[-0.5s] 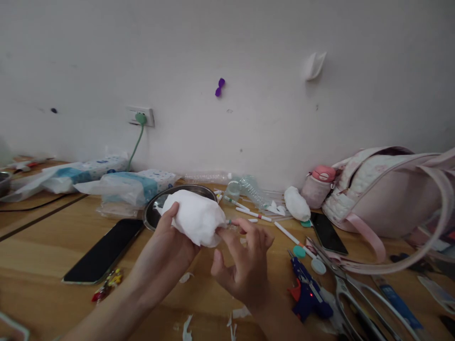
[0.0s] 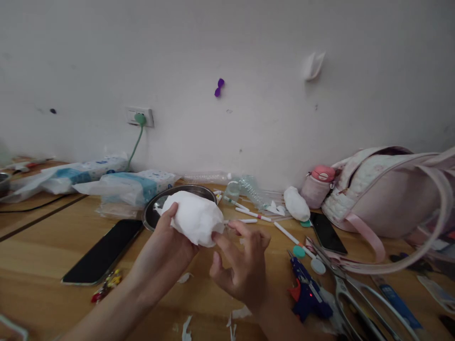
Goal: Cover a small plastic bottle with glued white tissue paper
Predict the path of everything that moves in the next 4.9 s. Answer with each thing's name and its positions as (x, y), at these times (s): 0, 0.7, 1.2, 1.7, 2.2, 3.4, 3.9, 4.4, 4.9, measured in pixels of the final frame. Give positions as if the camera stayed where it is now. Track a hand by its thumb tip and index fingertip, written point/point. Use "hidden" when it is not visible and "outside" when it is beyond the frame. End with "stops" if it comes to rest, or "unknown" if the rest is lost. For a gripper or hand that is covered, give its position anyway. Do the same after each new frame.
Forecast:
small plastic bottle wrapped in white tissue: (193, 218) (196, 220) (197, 220) (196, 218) (200, 226) (215, 229) (229, 235) (211, 265) (220, 236)
left hand: (181, 205)/(202, 197) (183, 208)/(204, 202) (185, 211)/(207, 204) (184, 205)/(205, 199) (190, 209)/(210, 207) (219, 235)/(214, 208) (228, 256)/(221, 214) (220, 238)/(222, 220) (215, 241)/(214, 212)
right hand: (222, 251)/(215, 236) (214, 259)/(205, 243) (208, 254)/(209, 241) (215, 252)/(213, 236) (237, 257)/(230, 225) (262, 214)/(239, 216) (222, 237)/(223, 215) (202, 276)/(200, 236) (227, 219)/(224, 212)

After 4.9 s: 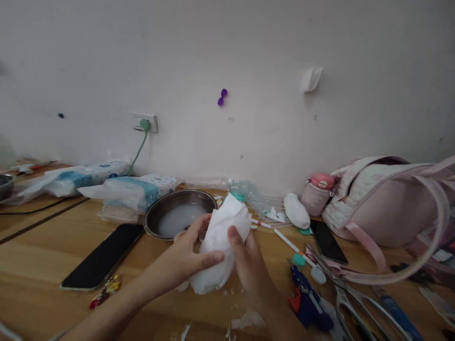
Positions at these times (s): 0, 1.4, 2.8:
small plastic bottle wrapped in white tissue: (221, 242) (177, 282) (197, 294)
wooden-handled paintbrush: hidden (217, 210) (233, 232)
left hand: (216, 247)/(216, 218) (174, 253)/(193, 267) (198, 287)/(187, 251)
right hand: (229, 225)/(225, 218) (218, 197)/(222, 206) (247, 210)/(240, 216)

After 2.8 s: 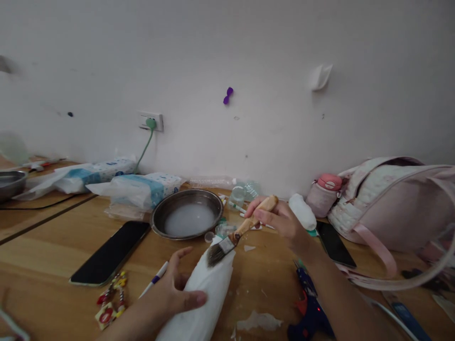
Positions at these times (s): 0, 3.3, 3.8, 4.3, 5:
small plastic bottle wrapped in white tissue: (202, 294) hidden hidden (207, 285) (193, 262)
wooden-handled paintbrush: (240, 232) (271, 246) (264, 253) (293, 226) (268, 250)
right hand: (254, 210)/(247, 216) (310, 230)/(296, 230) (306, 232)/(292, 233) (327, 222)/(319, 221) (296, 246)/(285, 243)

